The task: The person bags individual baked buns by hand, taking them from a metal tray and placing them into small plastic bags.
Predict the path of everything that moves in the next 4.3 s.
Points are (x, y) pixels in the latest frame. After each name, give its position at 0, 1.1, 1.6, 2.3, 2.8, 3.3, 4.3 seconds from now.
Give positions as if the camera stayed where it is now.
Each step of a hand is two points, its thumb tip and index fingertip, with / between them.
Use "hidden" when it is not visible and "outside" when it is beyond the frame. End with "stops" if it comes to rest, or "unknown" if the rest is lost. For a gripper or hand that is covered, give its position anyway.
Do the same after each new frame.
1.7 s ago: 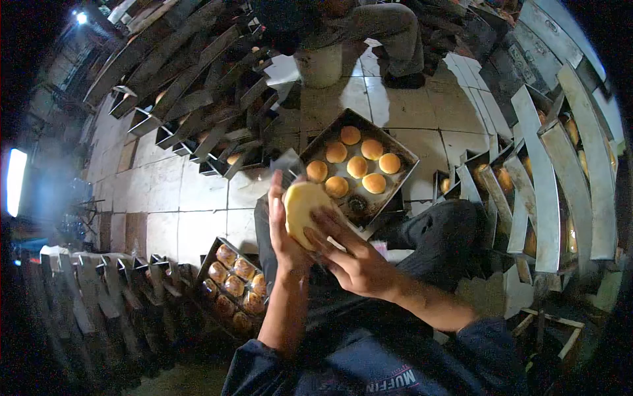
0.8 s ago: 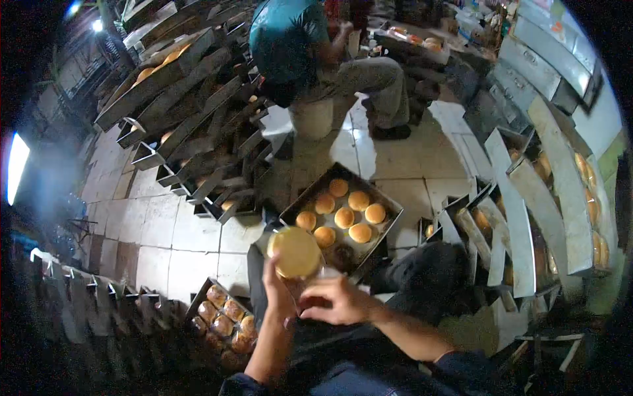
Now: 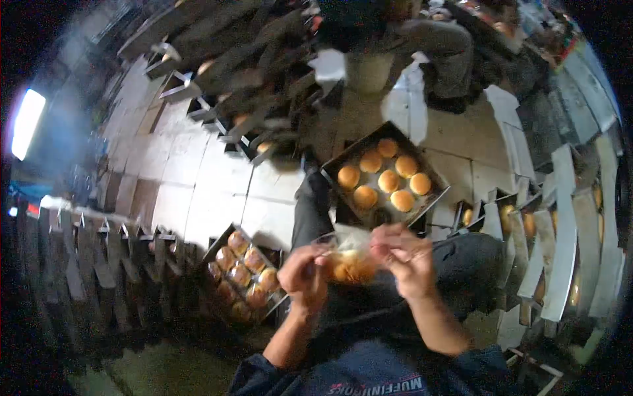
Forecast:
round golden bun: (351, 267) (328, 277) (383, 217) (388, 214) stops
round golden bun: (402, 200) (402, 200) (402, 200) (402, 200) (402, 200) (402, 200) (391, 210)
clear plastic bag: (348, 260) (328, 277) (383, 217) (388, 214) stops
clear plastic bag: hidden hidden hidden hidden (400, 254) (332, 206) (348, 203)
left hand: (324, 255)/(319, 249) (301, 287)/(299, 291) (335, 232)/(333, 230) (375, 263)/(369, 258) (382, 269)/(382, 250) (299, 209)/(301, 211) (320, 203)/(320, 200)
right hand: (374, 253)/(376, 243) (363, 262)/(369, 274) (388, 210)/(395, 208) (389, 252)/(386, 245) (415, 238)/(415, 235) (416, 198)/(399, 213) (415, 209)/(405, 197)

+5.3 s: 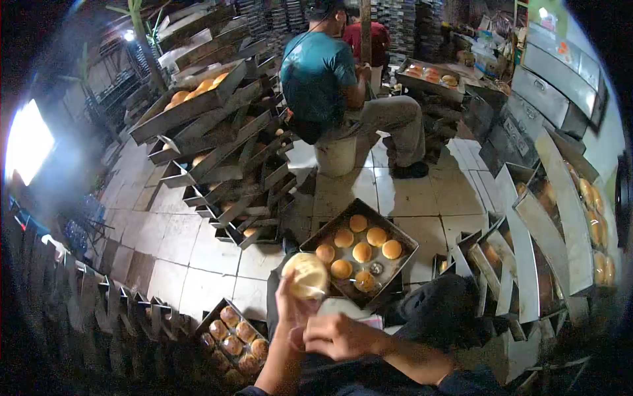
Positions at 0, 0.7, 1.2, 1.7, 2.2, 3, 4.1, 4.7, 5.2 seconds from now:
round golden bun: (305, 276) (293, 285) (311, 318) (293, 304) (297, 322) (297, 303) (379, 269) (381, 261) (381, 261)
clear plastic bag: (305, 285) (294, 292) (317, 320) (301, 313) (300, 325) (300, 304) (380, 269) (381, 261) (381, 261)
clear plastic bag: hidden hidden hidden hidden hidden hidden hidden (358, 315) (301, 276)
left hand: (292, 272)/(302, 266) (270, 282)/(295, 276) (278, 308)/(279, 307) (273, 302)/(269, 301) (269, 330)/(269, 331) (272, 291)/(271, 291) (307, 301)/(306, 299) (354, 318)/(348, 312) (273, 278)/(275, 281)
right hand: (309, 349)/(310, 342) (346, 314)/(347, 303) (326, 295)/(325, 288) (296, 291)/(299, 285) (319, 322)/(318, 325) (288, 278)/(297, 282) (383, 260)/(385, 264) (373, 304)/(370, 301) (340, 255)/(334, 265)

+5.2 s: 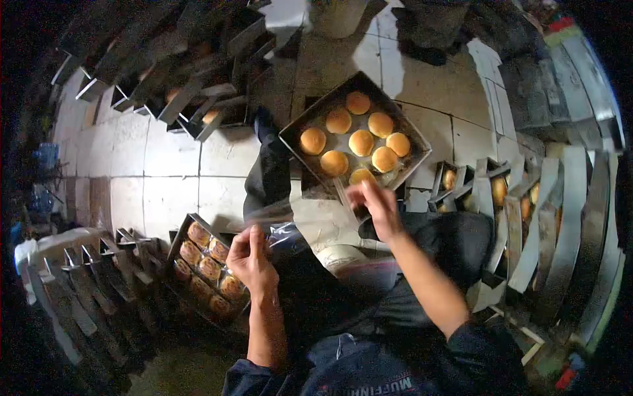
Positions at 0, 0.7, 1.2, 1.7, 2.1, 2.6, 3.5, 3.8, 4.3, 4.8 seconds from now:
round golden bun: (334, 163) (365, 163) (343, 287) (334, 265) (336, 247) (351, 289) (286, 225) (307, 277) (317, 216) (336, 166)
clear plastic bag: (299, 218) (310, 222) (304, 216) (312, 223) (324, 233) (332, 268) (288, 220) (308, 275) (313, 216) (336, 166)
left hand: (253, 228)/(258, 231) (258, 218)/(260, 216) (303, 327)/(288, 244) (328, 317)/(330, 262) (343, 300)/(342, 258) (334, 301)/(344, 270) (233, 250)/(235, 250) (276, 312)/(274, 313) (237, 269)/(243, 259) (354, 275)/(356, 268)
right hand: (365, 184)/(349, 194) (377, 162)/(371, 153) (367, 334)/(363, 330) (377, 346)/(373, 330) (353, 361)/(352, 355) (386, 328)/(391, 318) (306, 201)/(320, 214) (333, 277)/(341, 282) (317, 233)/(326, 198) (372, 263)/(374, 261)

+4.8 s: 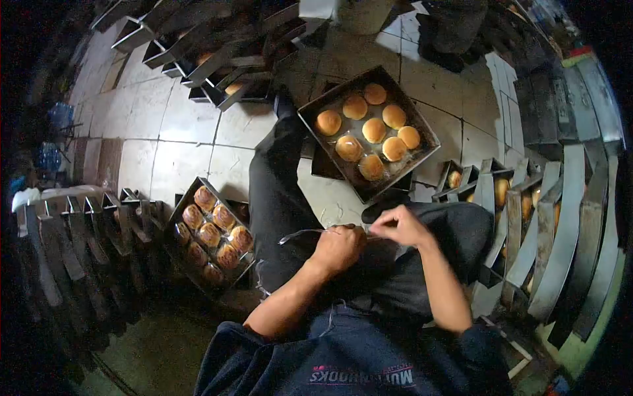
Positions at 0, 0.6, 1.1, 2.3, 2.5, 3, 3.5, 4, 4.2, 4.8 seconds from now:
round golden bun: (374, 131) (374, 131) (373, 131) (293, 184) (314, 192) (336, 219) (307, 239) (289, 193) (296, 221) (319, 192)
clear plastic bag: (368, 236) (340, 197) (337, 221) (287, 176) (304, 190) (320, 213) (306, 243) (292, 192) (297, 221) (319, 192)
left hand: (355, 242)/(358, 236) (304, 179)/(305, 180) (269, 165)/(267, 168) (256, 220)/(298, 173) (268, 225)/(313, 183) (298, 238)/(339, 213) (263, 272)/(255, 266) (249, 189)/(249, 197) (253, 241)/(256, 247) (223, 210)/(230, 202)
right hand: (374, 229)/(376, 230) (412, 201)/(410, 198) (363, 130)/(370, 115) (349, 300)/(334, 283) (344, 308)/(344, 301) (371, 292)/(379, 277) (358, 263)/(362, 255) (299, 163)/(311, 174) (327, 213)/(332, 226) (319, 207)/(324, 167)

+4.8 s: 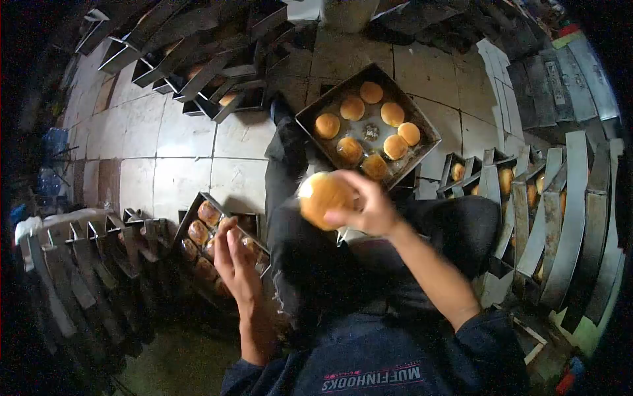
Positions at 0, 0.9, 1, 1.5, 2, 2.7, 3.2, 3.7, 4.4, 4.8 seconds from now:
round golden bun: (325, 200) (368, 132) stops
round golden bun: (408, 134) (408, 134) (408, 134) (408, 133) (414, 136) (350, 199) (317, 193) (350, 248) (304, 207) (314, 249)
clear plastic bag: (325, 200) (368, 132) stops
clear plastic bag: hidden (384, 213) (381, 213) (324, 244) (335, 234) (337, 182) (313, 195) (334, 238) (305, 208) (314, 249)
left hand: (231, 232)/(238, 222) (389, 249)/(377, 232) (375, 225)/(375, 221) (266, 182)/(269, 193) (272, 175)/(275, 179) (391, 259)/(360, 211) (329, 245)/(334, 214) (337, 271)/(326, 238) (292, 227)/(285, 226) (284, 277)/(282, 280)
right hand: (330, 220)/(330, 178) (451, 212)/(450, 211) (465, 208)/(462, 206) (402, 131)/(411, 131) (421, 122)/(421, 128) (380, 289)/(379, 263) (349, 341)/(351, 332) (392, 282)/(394, 270) (310, 215)/(317, 207) (343, 244)/(351, 254)

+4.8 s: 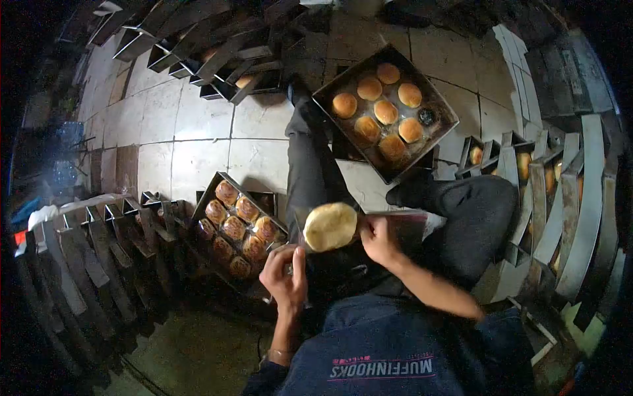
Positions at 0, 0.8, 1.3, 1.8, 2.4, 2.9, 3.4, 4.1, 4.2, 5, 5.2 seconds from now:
round golden bun: (330, 227) (432, 113) stops
round golden bun: (344, 105) (344, 105) (344, 105) (344, 105) (354, 114) (387, 192) (332, 191) (319, 180) (360, 185) (356, 248) (310, 188)
clear plastic bag: (330, 227) (432, 113) stops
clear plastic bag: hidden hidden (419, 207) (333, 156) (340, 162) (379, 174) (333, 205) (318, 194) (363, 204) (358, 245) (312, 196)
left hand: (296, 248)/(295, 252) (384, 213)/(386, 196) (404, 218)/(392, 201) (283, 155)/(286, 158) (286, 148)/(288, 146) (352, 164)/(352, 128) (285, 201)/(318, 167) (283, 185)/(317, 156) (343, 182)/(339, 161) (313, 249)/(306, 242) (279, 213)/(279, 209)
right hand: (358, 218)/(366, 228) (446, 128)/(450, 129) (441, 186)/(438, 183) (370, 108)/(362, 113) (351, 113)/(362, 104) (393, 241)/(391, 203) (378, 298)/(370, 286) (391, 328)/(392, 322) (363, 271)/(370, 261) (411, 235)/(414, 219) (358, 190)/(358, 188)

